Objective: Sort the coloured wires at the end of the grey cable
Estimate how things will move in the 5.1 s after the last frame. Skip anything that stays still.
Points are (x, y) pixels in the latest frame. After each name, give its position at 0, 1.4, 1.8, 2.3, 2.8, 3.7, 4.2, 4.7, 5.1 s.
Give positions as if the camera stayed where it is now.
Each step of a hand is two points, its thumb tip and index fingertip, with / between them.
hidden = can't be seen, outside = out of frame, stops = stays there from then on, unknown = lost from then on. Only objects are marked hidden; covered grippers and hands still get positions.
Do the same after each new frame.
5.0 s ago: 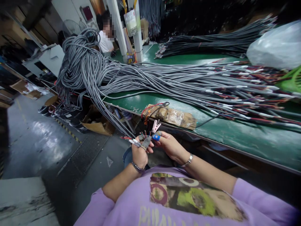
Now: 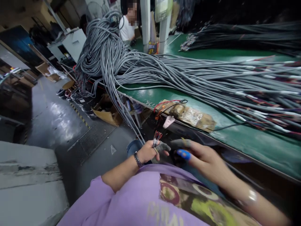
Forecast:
grey cables with coloured wire ends: (155, 143) (152, 141) (146, 135) (146, 137) (144, 135) (150, 127) stops
left hand: (168, 146)/(170, 152) (167, 144)/(163, 149) (161, 137)/(161, 142) (163, 140)/(161, 145) (159, 137)/(158, 141) (166, 134)/(163, 137) (166, 134)/(162, 137) (164, 135)/(161, 138) (163, 133)/(159, 136)

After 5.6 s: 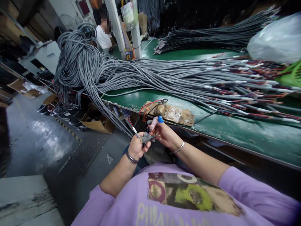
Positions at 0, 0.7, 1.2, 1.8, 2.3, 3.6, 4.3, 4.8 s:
grey cables with coloured wire ends: (136, 132) (136, 134) (136, 134) (134, 137) (136, 135) (135, 141) (135, 141) (134, 136)
right hand: (159, 115)/(151, 123) (158, 118)/(152, 125) (157, 117)/(152, 124) (156, 120)/(153, 125) (156, 118)/(153, 125) (150, 137)/(151, 136) (150, 136)/(153, 139) (158, 119)/(153, 125)

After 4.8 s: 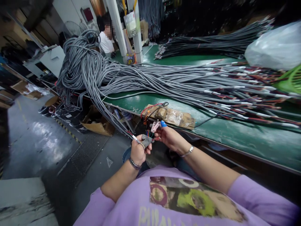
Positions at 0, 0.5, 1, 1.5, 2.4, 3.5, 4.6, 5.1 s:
grey cables with coloured wire ends: (135, 138) (138, 135) (136, 138) (136, 137) (136, 140) (137, 136) (137, 141) (146, 152)
left hand: (151, 138)/(149, 143) (153, 136)/(151, 141) (152, 139)/(150, 144) (152, 137)/(151, 142) (151, 138)/(151, 144) (151, 136)/(150, 140) (153, 140)/(152, 144) (165, 149)/(161, 153)
right hand: (159, 122)/(154, 128) (158, 121)/(154, 127) (160, 119)/(155, 127) (158, 122)/(154, 128) (157, 122)/(154, 127) (158, 120)/(152, 125) (157, 137)/(154, 138) (152, 136)/(155, 138)

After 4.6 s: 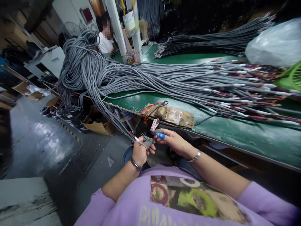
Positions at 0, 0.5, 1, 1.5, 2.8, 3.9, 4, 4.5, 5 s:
grey cables with coloured wire ends: (137, 140) (146, 150) (137, 141) (136, 141) (133, 139) (138, 130) (138, 130) (135, 136) (136, 135)
left hand: (153, 139)/(152, 142) (164, 148)/(161, 152) (152, 140)/(152, 144) (152, 140)/(151, 144) (148, 138)/(149, 141) (151, 136)/(151, 138) stops
right hand: (156, 136)/(154, 137) (152, 135)/(155, 137) (154, 137)/(153, 137) (152, 138)/(153, 139) (160, 127)/(157, 133) (158, 120)/(153, 126) (158, 120)/(153, 126) (157, 121)/(153, 127) (156, 122)/(153, 127)

